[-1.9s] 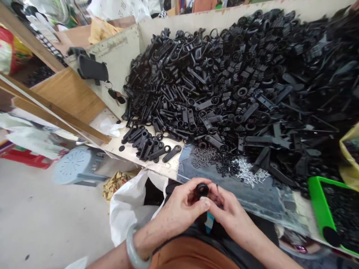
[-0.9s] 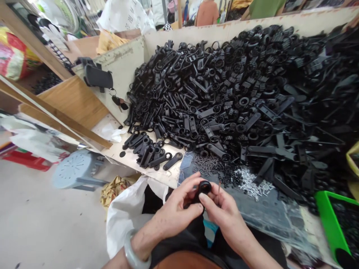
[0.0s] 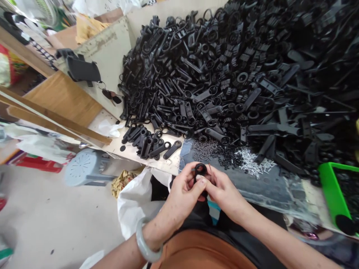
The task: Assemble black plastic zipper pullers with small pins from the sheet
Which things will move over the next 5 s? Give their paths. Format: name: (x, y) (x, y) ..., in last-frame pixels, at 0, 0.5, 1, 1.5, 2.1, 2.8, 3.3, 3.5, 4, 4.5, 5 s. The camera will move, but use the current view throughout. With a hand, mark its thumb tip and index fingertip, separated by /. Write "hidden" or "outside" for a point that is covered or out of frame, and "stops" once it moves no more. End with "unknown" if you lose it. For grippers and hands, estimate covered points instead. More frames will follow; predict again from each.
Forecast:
black plastic puller with ring end: (200, 176) (212, 178) (199, 174) (200, 179) (201, 180) (204, 179) (202, 175) (203, 174) (206, 175) stops
thin metal pick tool: (221, 172) (226, 161) (219, 191) (223, 192) (227, 184) (223, 191) (221, 194) (220, 193) (230, 194) stops
left hand: (211, 179)/(206, 168) (214, 186)/(209, 161) (208, 183)/(204, 171) (208, 185)/(204, 173) (206, 186)/(206, 172) (210, 186)/(210, 172) (208, 184)/(208, 170) (209, 183)/(208, 170) (208, 179)/(212, 171) (209, 181)/(213, 174) (216, 187)/(216, 177)
right hand: (195, 177)/(195, 177) (210, 171)/(203, 168) (207, 187)/(200, 177) (210, 187)/(203, 178) (216, 180)/(212, 175) (223, 190)/(213, 178) (216, 191)/(207, 180) (216, 193)/(207, 180) (216, 191)/(212, 182) (217, 191)/(212, 184) (214, 192)/(212, 185)

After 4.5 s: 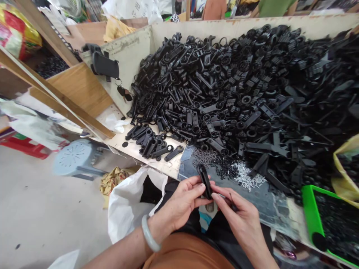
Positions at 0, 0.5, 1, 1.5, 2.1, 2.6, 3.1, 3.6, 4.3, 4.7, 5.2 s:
black plastic puller with ring end: (205, 182) (205, 182) (211, 188) (213, 189) (214, 199) (213, 184) (161, 154) (169, 144) hidden hidden hidden
black plastic puller with ring end: hidden hidden hidden hidden hidden hidden hidden hidden (215, 145) (223, 145) (203, 189)
thin metal pick tool: (227, 202) (227, 201) hidden hidden (228, 201) (224, 180) (188, 156) (180, 144) (221, 145) (229, 143) (218, 189)
black plastic puller with ring end: (174, 153) (174, 153) (174, 153) (174, 153) (174, 153) (174, 153) (174, 153) (174, 145) hidden hidden hidden
left hand: (209, 185)/(212, 179) (215, 191)/(214, 183) (216, 196)/(219, 186) (213, 197)/(216, 185) (219, 212)/(218, 208) (221, 196)/(221, 197) (163, 158)/(168, 155) (165, 146)/(166, 140) (165, 151)/(167, 140) (165, 153)/(166, 143) (210, 177)/(213, 185)
right hand: (214, 195)/(210, 188) (211, 196)/(209, 190) (210, 192)/(205, 183) (208, 190)/(199, 182) (208, 199)/(199, 190) (207, 184)/(197, 179) (183, 155)/(180, 151) (182, 147)/(179, 139) (214, 149)/(220, 147) (219, 144)/(224, 144) (222, 192)/(216, 193)

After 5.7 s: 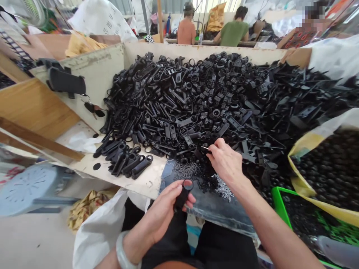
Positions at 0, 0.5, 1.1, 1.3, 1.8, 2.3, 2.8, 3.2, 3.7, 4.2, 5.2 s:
black plastic puller with ring end: (183, 195) (184, 205) (192, 217) (191, 220) (190, 223) (191, 224) (192, 224) (190, 224) (190, 223) (192, 219) (192, 207)
thin metal pick tool: (206, 149) (224, 204) (219, 234) (214, 232) (218, 229) (222, 226) (222, 230) (219, 225) (218, 227) (217, 234) hidden
round black ribbed plastic insert: hidden (202, 192) (199, 204) (198, 207) (196, 212) (197, 212) (198, 211) (197, 211) (196, 212) (198, 212) hidden
left hand: (184, 185)/(190, 186) (187, 191)/(192, 195) (195, 201)/(203, 206) (194, 203)/(203, 208) (196, 204)/(205, 219) (196, 208)/(204, 217) (197, 210)/(205, 214) (195, 211)/(203, 213) (195, 211)/(203, 215) (200, 219)/(204, 211) (190, 210)/(196, 194)
right hand: (210, 152)/(211, 154) (210, 191)/(206, 189) (210, 211)/(202, 203) (210, 213)/(199, 205) (208, 216)/(198, 213) (206, 215)/(201, 211) (205, 216)/(204, 209) (203, 214)/(202, 205) (204, 217)/(200, 209) (206, 222)/(201, 215) (200, 206)/(194, 190)

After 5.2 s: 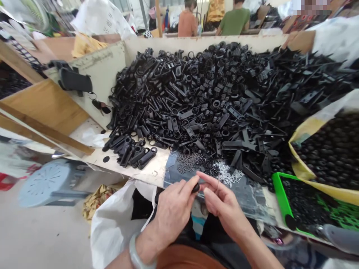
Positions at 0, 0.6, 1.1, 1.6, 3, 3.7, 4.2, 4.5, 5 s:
black plastic puller with ring end: (194, 189) (184, 197) (182, 204) (161, 180) (169, 177) (174, 180) (178, 181) stops
thin metal pick tool: hidden hidden hidden (207, 178) (195, 168) (206, 177) (205, 182) stops
left hand: (192, 192)/(197, 178) (194, 198)/(192, 193) (193, 197)/(195, 195) (176, 180)/(172, 181) (179, 168)/(181, 175) (187, 174)/(186, 182) (190, 177)/(188, 187) stops
right hand: (201, 187)/(196, 175) (191, 182)/(184, 180) (190, 188)/(182, 183) (199, 175)/(197, 178) (196, 165)/(195, 168) (196, 173)/(193, 176) (196, 180)/(193, 183) stops

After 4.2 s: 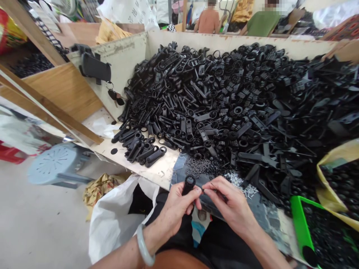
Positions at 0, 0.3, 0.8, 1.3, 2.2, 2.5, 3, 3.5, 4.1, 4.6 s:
black plastic puller with ring end: (188, 188) (190, 189) (189, 189) (191, 192) (200, 207) (200, 201) (200, 202) (193, 196) stops
thin metal pick tool: (219, 194) (218, 195) (217, 195) (218, 199) (224, 212) (220, 208) (218, 210) (203, 207) (201, 200) (201, 201)
left hand: (203, 186)/(199, 196) (205, 189)/(200, 197) (203, 189)/(200, 198) (208, 194)/(203, 199) (207, 220)/(210, 210) (203, 222)/(208, 212) (201, 220)/(207, 213) (199, 201)/(199, 203) (201, 196)/(200, 199) (200, 196)/(200, 200)
right hand: (208, 190)/(204, 192) (207, 189)/(203, 193) (207, 190)/(203, 195) (207, 194)/(205, 197) (210, 205)/(209, 203) (206, 203)/(204, 202) (207, 205)/(204, 208) (207, 208)/(195, 197) (212, 207)/(200, 197) (218, 207)/(204, 196)

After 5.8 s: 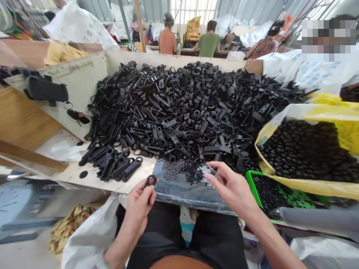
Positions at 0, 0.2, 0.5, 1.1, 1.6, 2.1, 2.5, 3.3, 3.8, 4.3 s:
black plastic puller with ring end: (150, 185) (168, 189) (168, 183) (175, 191) (175, 191) (177, 188) (177, 187) (181, 199) (179, 200) (150, 193)
thin metal pick tool: (212, 170) (193, 161) (193, 169) (190, 193) (190, 198) (189, 202) (188, 201) hidden hidden (193, 186)
left hand: (158, 184)/(158, 181) (174, 181)/(173, 178) (174, 185)/(174, 175) (178, 186)/(175, 182) (179, 186)/(178, 179) (181, 186)/(183, 179) (183, 187)/(185, 183) (183, 207)/(189, 194) (180, 210)/(185, 203) (153, 185)/(158, 187)
right hand: (207, 174)/(205, 168) (198, 162)/(193, 159) (201, 154)/(198, 154) (182, 188)/(178, 187) (187, 196)/(180, 185) (185, 198)/(179, 186) (185, 197)/(179, 186) (178, 200)/(173, 193) (175, 201)/(174, 202) (180, 191)/(179, 190)

